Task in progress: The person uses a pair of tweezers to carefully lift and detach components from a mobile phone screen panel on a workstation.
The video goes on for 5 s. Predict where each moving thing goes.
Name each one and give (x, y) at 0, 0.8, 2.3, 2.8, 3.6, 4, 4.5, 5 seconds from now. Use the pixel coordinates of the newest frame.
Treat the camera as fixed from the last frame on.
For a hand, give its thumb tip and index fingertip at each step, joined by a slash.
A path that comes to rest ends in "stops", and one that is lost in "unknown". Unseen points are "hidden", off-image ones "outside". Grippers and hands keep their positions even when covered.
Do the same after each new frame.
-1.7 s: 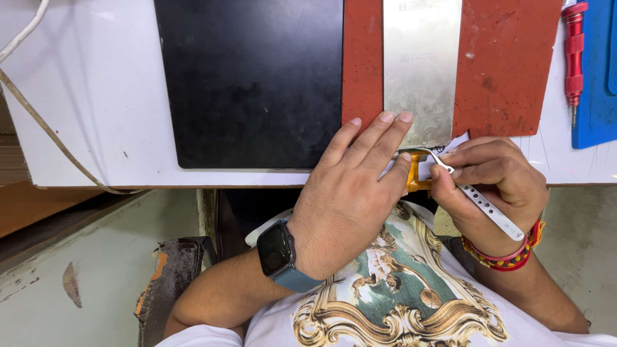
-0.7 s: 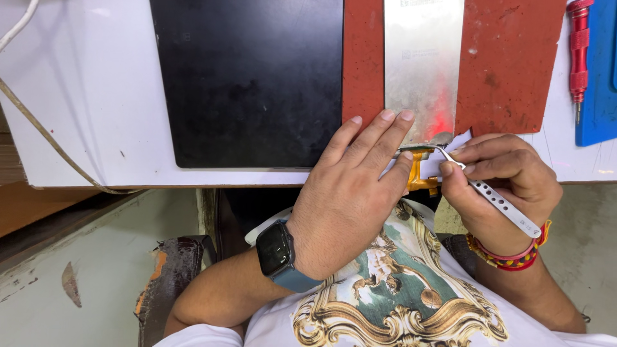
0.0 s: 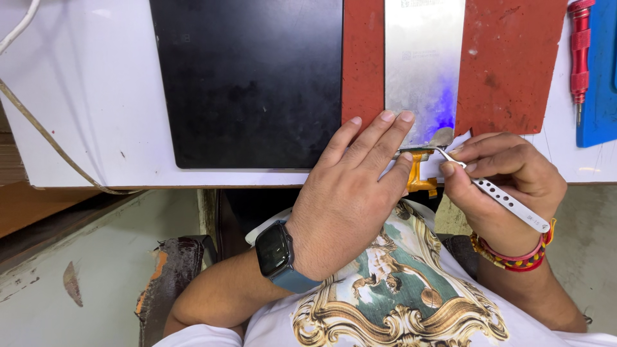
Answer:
curved steel tweezers: (488, 187) (486, 188) (478, 189) (475, 191) (478, 189) (475, 192) (469, 192) (467, 192)
right hand: (447, 166)/(475, 175) (445, 166)/(470, 176) (438, 169)/(465, 177) (434, 171)/(462, 179) (438, 168)/(467, 177) (433, 172)/(462, 181) stops

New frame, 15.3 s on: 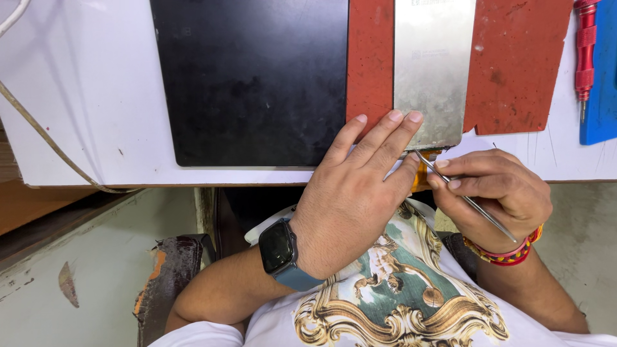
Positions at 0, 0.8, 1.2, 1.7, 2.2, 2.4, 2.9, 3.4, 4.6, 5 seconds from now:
curved steel tweezers: (464, 197) (465, 192) (465, 194) (468, 193) (486, 193) (484, 191) (482, 191) (482, 194) stops
right hand: (430, 177)/(459, 185) (430, 178)/(457, 184) (431, 178)/(460, 184) (432, 179)/(459, 184) (448, 170)/(483, 180) (446, 170)/(476, 179) stops

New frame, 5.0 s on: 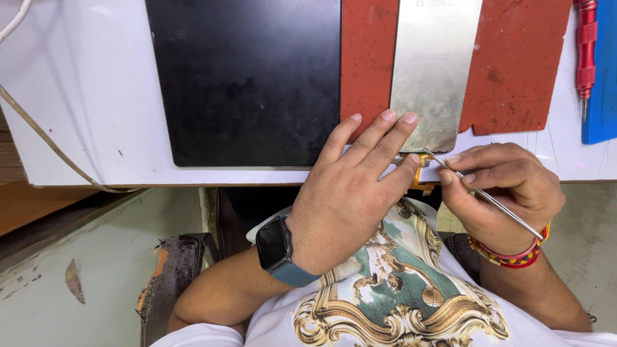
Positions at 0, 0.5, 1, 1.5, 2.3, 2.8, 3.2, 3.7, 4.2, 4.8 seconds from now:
curved steel tweezers: (483, 194) (481, 196) (477, 197) (484, 194) (486, 193) (485, 195) (472, 201) (466, 206) (470, 198) (540, 200)
silver-backed phone screen panel: (433, 65) (434, 65) (433, 65) (435, 64) (436, 65) (436, 66) (436, 66) (436, 66) (435, 66) (441, 75)
left hand: (393, 184)/(411, 157) (393, 183)/(412, 158) (392, 182)/(414, 158) (391, 184)/(414, 152) (390, 183)/(413, 153) (391, 185)/(414, 154) (392, 185)/(413, 153) (392, 185)/(413, 154) (396, 186)/(413, 154) (400, 186)/(422, 165)
right hand: (442, 170)/(473, 180) (439, 173)/(471, 184) (436, 175)/(469, 187) (442, 171)/(475, 182) (444, 170)/(476, 181) (443, 172)/(475, 183) (438, 177)/(470, 188) (431, 182)/(461, 194) (440, 173)/(471, 187) (509, 165)/(519, 163)

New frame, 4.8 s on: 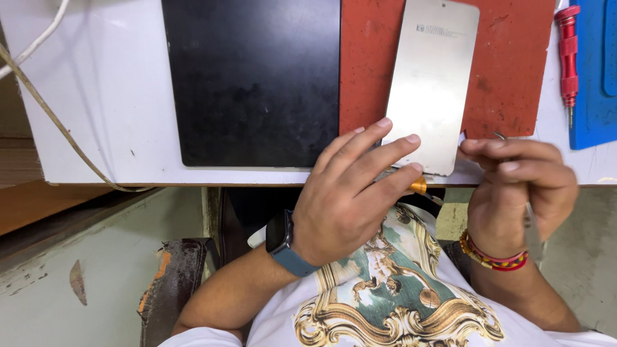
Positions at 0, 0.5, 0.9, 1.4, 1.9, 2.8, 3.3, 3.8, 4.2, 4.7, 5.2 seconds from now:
curved steel tweezers: (525, 200) (483, 197) (498, 204) (586, 254) (550, 206) (527, 203) (513, 242) (594, 207) (588, 240) (570, 283) (573, 279)
silver-backed phone screen panel: (430, 85) (428, 102) (426, 100) (431, 130) (436, 116) (433, 113) (432, 116) (432, 116) (449, 130) (455, 128) (463, 133)
left hand: (395, 188)/(415, 168) (410, 217)/(402, 155) (420, 208)/(411, 157) (452, 232)/(450, 193) (468, 210)/(460, 168) (460, 207)/(452, 170) (460, 205)/(455, 173) (460, 210)/(456, 156) (476, 241)/(494, 151) (480, 239)/(545, 162) (510, 248)/(572, 175)
right hand: (496, 168)/(506, 166) (434, 177)/(445, 167) (452, 178)/(457, 173) (583, 265)/outside (537, 210)/(585, 205) (514, 209)/(562, 210) (476, 218)/(516, 239) (580, 206)/(603, 198) (519, 206)/(528, 191) (493, 231)/(513, 209) (507, 227)/(533, 213)

